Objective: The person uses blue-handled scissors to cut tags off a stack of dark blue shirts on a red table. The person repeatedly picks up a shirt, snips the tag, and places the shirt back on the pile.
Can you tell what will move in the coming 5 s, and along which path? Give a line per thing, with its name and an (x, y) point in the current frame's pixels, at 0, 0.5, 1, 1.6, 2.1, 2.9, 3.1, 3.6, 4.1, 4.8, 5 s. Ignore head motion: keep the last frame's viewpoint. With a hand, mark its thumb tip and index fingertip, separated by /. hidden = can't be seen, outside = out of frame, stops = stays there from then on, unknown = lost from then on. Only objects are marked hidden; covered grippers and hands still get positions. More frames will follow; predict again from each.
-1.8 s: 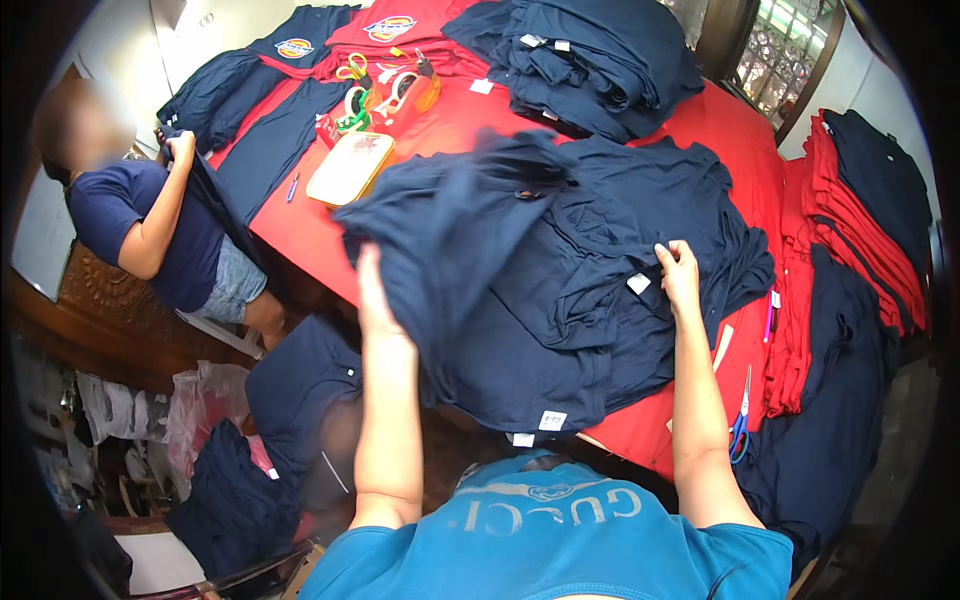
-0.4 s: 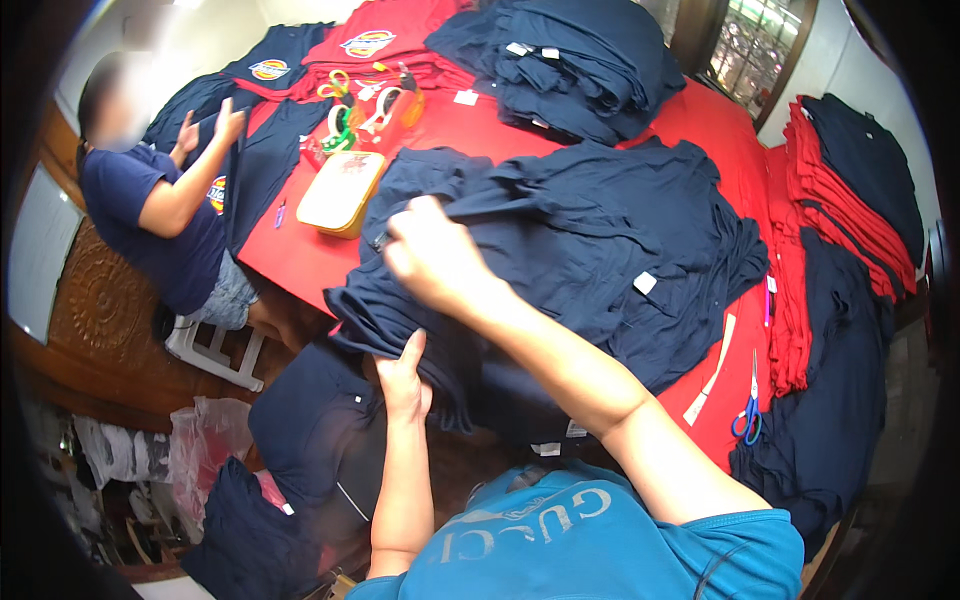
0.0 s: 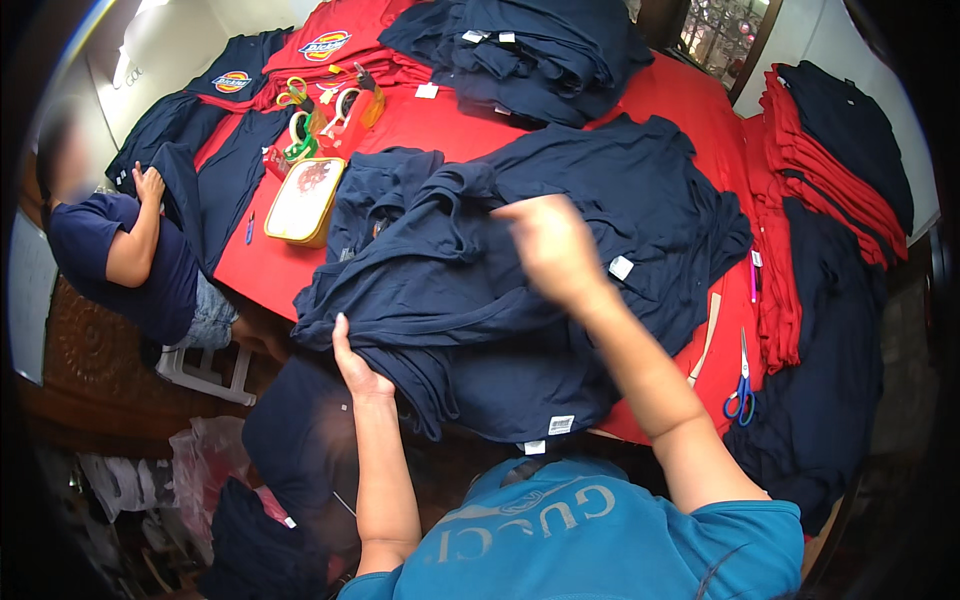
bundle of dark blue shirts: (420, 285) (421, 274) (394, 289) (424, 287) (342, 290) (306, 294) (258, 203) (452, 274) (509, 316) (511, 348) (486, 327)
left hand: (341, 313)/(363, 295) (338, 288)/(359, 266) (394, 334)/(372, 304) (349, 310)/(363, 296) (218, 394)/(222, 369) (157, 290)/(149, 261) (100, 131)/(116, 93) (682, 349)/(673, 280) (486, 371)/(446, 297) (546, 265)/(520, 229) (514, 404)/(503, 367)
right hand: (520, 232)/(507, 207) (535, 190)/(541, 172) (423, 210)/(403, 194) (548, 341)/(536, 295) (511, 366)/(478, 333) (443, 264)/(446, 217) (327, 214)/(346, 182) (525, 312)/(531, 297) (507, 303)/(519, 297) (523, 335)/(536, 327) (531, 341)/(544, 331)

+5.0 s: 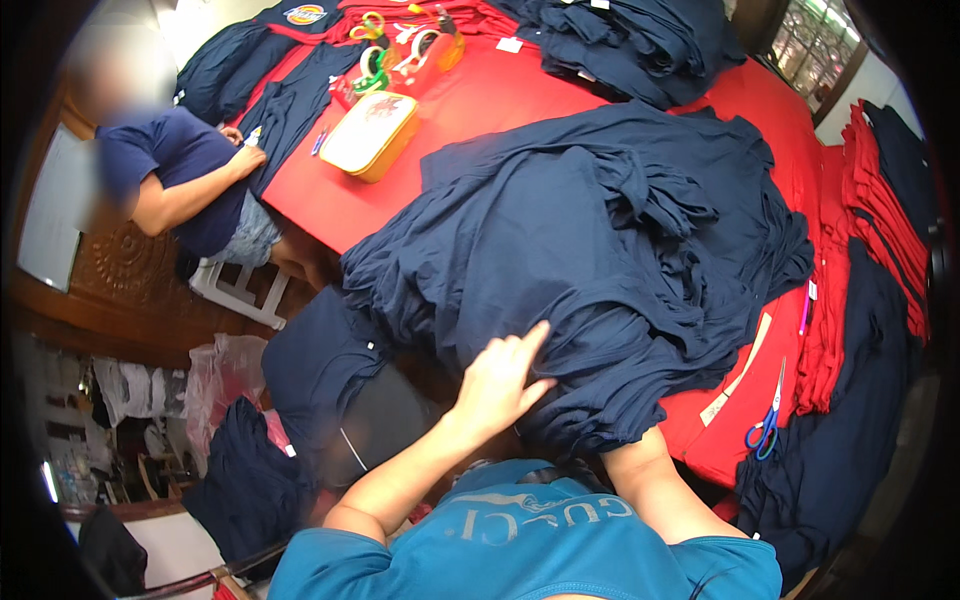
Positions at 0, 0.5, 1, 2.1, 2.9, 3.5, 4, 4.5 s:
bundle of dark blue shirts: (533, 292) (545, 289) (546, 289) (628, 251) (628, 255) (628, 255) (624, 259) (632, 239)
dark blue shirt: hidden hidden hidden (630, 243) (630, 235) (645, 242) (626, 238) (627, 211)
left hand: (546, 378)/(544, 336) (590, 483)/(597, 473) (534, 386)/(538, 370) (510, 258)/(497, 253) (414, 201)/(402, 205) (486, 366)/(512, 322) (471, 186)/(418, 176) (521, 129)/(480, 113)
right hand: (574, 317)/(588, 310) (618, 363)/(628, 348) (680, 369)/(687, 350) (791, 231)/(797, 219) (793, 309)/(785, 284) (737, 156)/(732, 145) (727, 196)/(747, 175) (744, 149)/(757, 133)

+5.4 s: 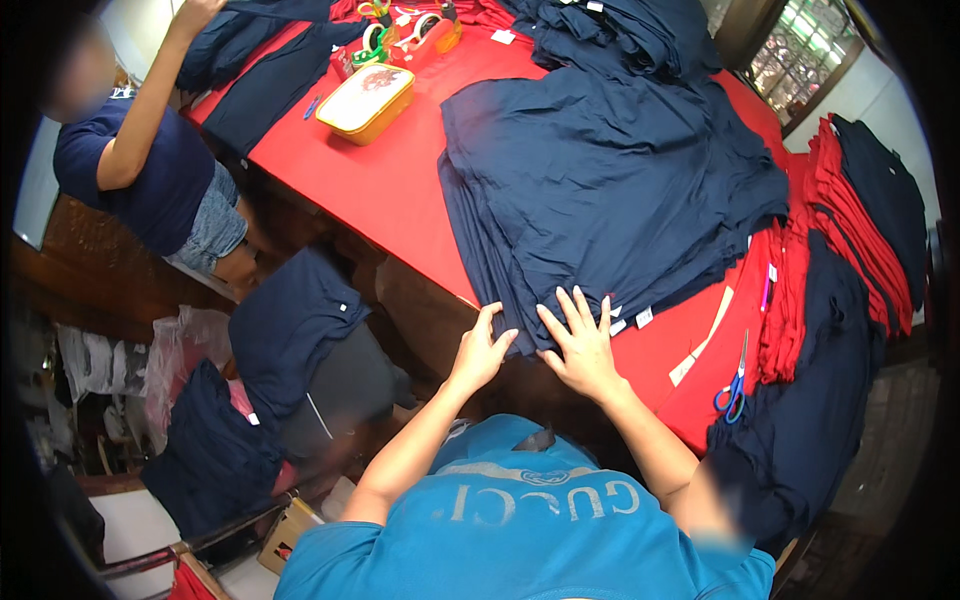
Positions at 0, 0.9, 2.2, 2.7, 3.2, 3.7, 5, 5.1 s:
blue-handled scissors: (737, 384) (737, 384) (592, 348) (599, 349) (589, 348) stops
dark blue shirt: (600, 187) (600, 187) (621, 175) (616, 180) (622, 176) (620, 178) stops
left hand: (515, 333)/(498, 306) (496, 322)/(491, 320) (548, 278)/(556, 264) (548, 276)/(547, 271) (547, 281)/(547, 260) (558, 286)/(563, 263) (567, 302)/(562, 271) (564, 299)/(559, 275)
right hand: (545, 353)/(543, 310) (603, 355)/(604, 336) (591, 393)/(610, 344) (600, 392)/(620, 345) (589, 392)/(608, 347) (591, 375)/(611, 332) (596, 368)/(589, 334) (603, 362)/(585, 339)

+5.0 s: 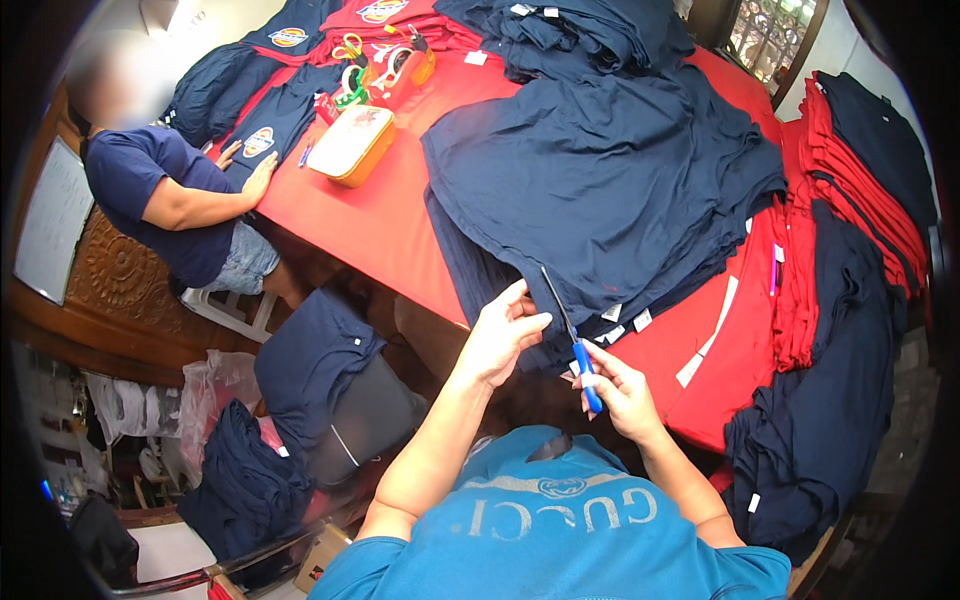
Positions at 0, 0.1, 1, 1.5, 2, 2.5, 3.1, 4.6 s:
blue-handled scissors: (578, 345) (582, 351) (563, 346) (558, 333) (562, 308) (570, 288) (566, 268) (561, 264)
dark blue shirt: (593, 187) (595, 188) (589, 190) (581, 182) (598, 174) (608, 170) (603, 157) (605, 165)
left hand: (551, 316)/(546, 286) (548, 314)/(542, 290) (533, 305)/(534, 274) (526, 290)/(530, 263) (535, 275)/(535, 244) (544, 256)/(541, 222) (545, 243)/(542, 211) (529, 227)/(526, 200)
right hand: (591, 378)/(584, 344) (597, 371)/(580, 350) (571, 377)/(575, 337) (560, 364)/(569, 328) (568, 342)/(573, 299) (582, 313)/(580, 276) (576, 300)/(576, 263) (576, 296)/(570, 255)

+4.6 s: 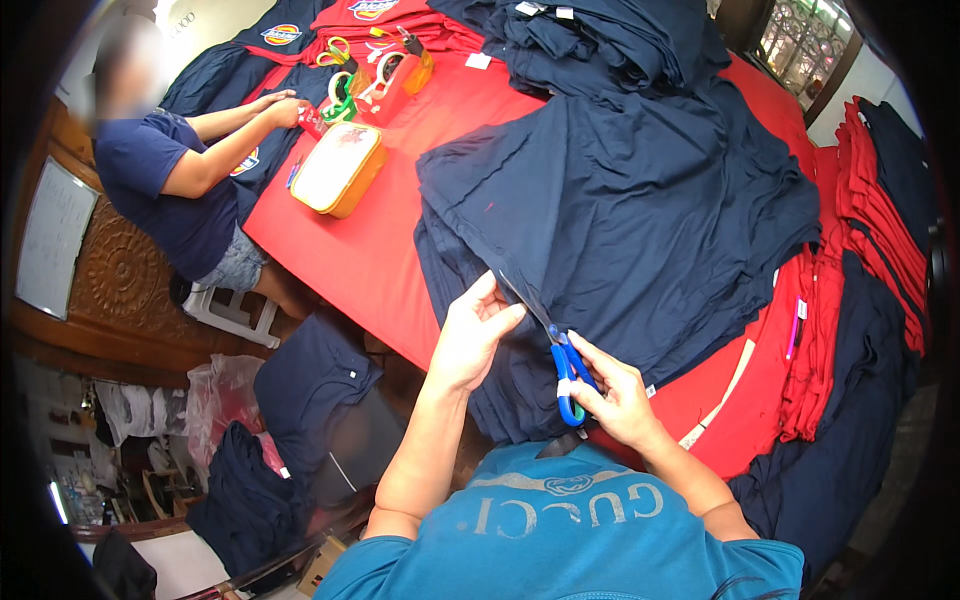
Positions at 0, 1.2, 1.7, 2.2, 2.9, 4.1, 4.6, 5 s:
blue-handled scissors: (559, 345) (544, 285) (541, 277) (542, 275) (538, 270) stops
dark blue shirt: (622, 232) (627, 211) stops
left hand: (525, 309)/(524, 271) (496, 249)/(493, 215) (494, 236)/(491, 203) (505, 246)/(496, 203) (499, 237)/(497, 209) (507, 244)/(504, 209) (510, 251)/(505, 227) (466, 210)/(471, 198)
right hand: (573, 384)/(572, 334) (559, 323)/(552, 283) (553, 317)/(550, 273) (552, 321)/(559, 267) (552, 316)/(555, 263) (552, 308)/(558, 251) (564, 303)/(558, 262) (559, 311)/(566, 255)

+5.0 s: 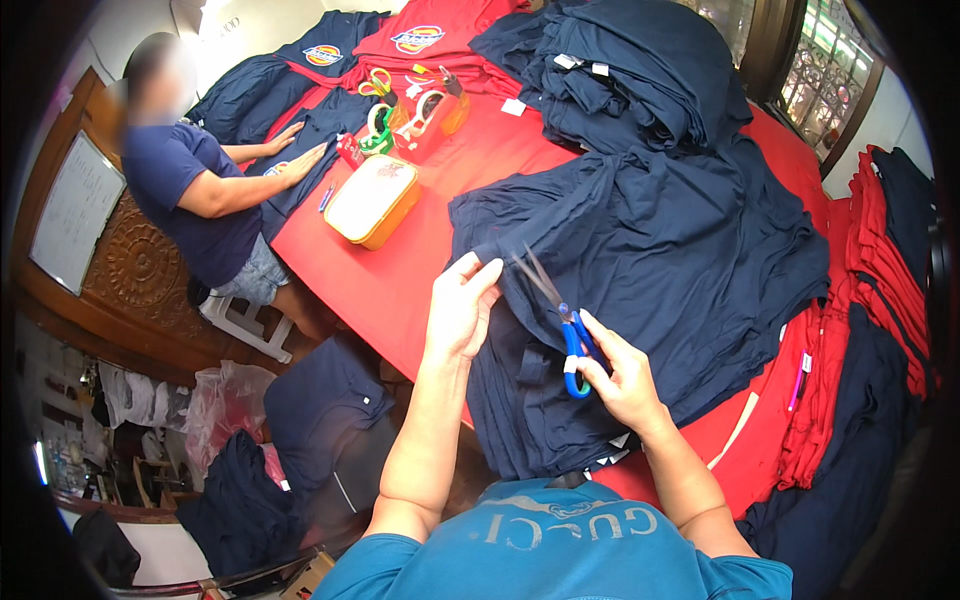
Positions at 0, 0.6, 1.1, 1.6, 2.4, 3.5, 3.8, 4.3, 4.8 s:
blue-handled scissors: (569, 322) (564, 323) (757, 460) (723, 500) hidden (731, 524) (575, 531) (551, 530) (561, 531)
dark blue shirt: (645, 277) (649, 281) (635, 312) (607, 326) (627, 300) (708, 359) stops
dark blue shirt: hidden hidden hidden hidden (530, 394) (535, 403) (545, 326) (534, 358) (538, 371)
left hand: (498, 261)/(503, 249) (511, 271)/(507, 269) (522, 241)/(494, 208) (500, 438)/(477, 424) (482, 463)/(460, 442) (524, 503)/(522, 503) (508, 402)/(498, 368) (514, 437)/(516, 425) (526, 459)/(537, 443)
right hand: (576, 360)/(587, 309) (577, 355)/(571, 316) (754, 470)/(768, 454) (584, 474)/(578, 460) (713, 272)/(720, 263) (743, 497)/(753, 477) (584, 525)/(598, 485) (565, 527)/(586, 493) (574, 522)/(592, 489)

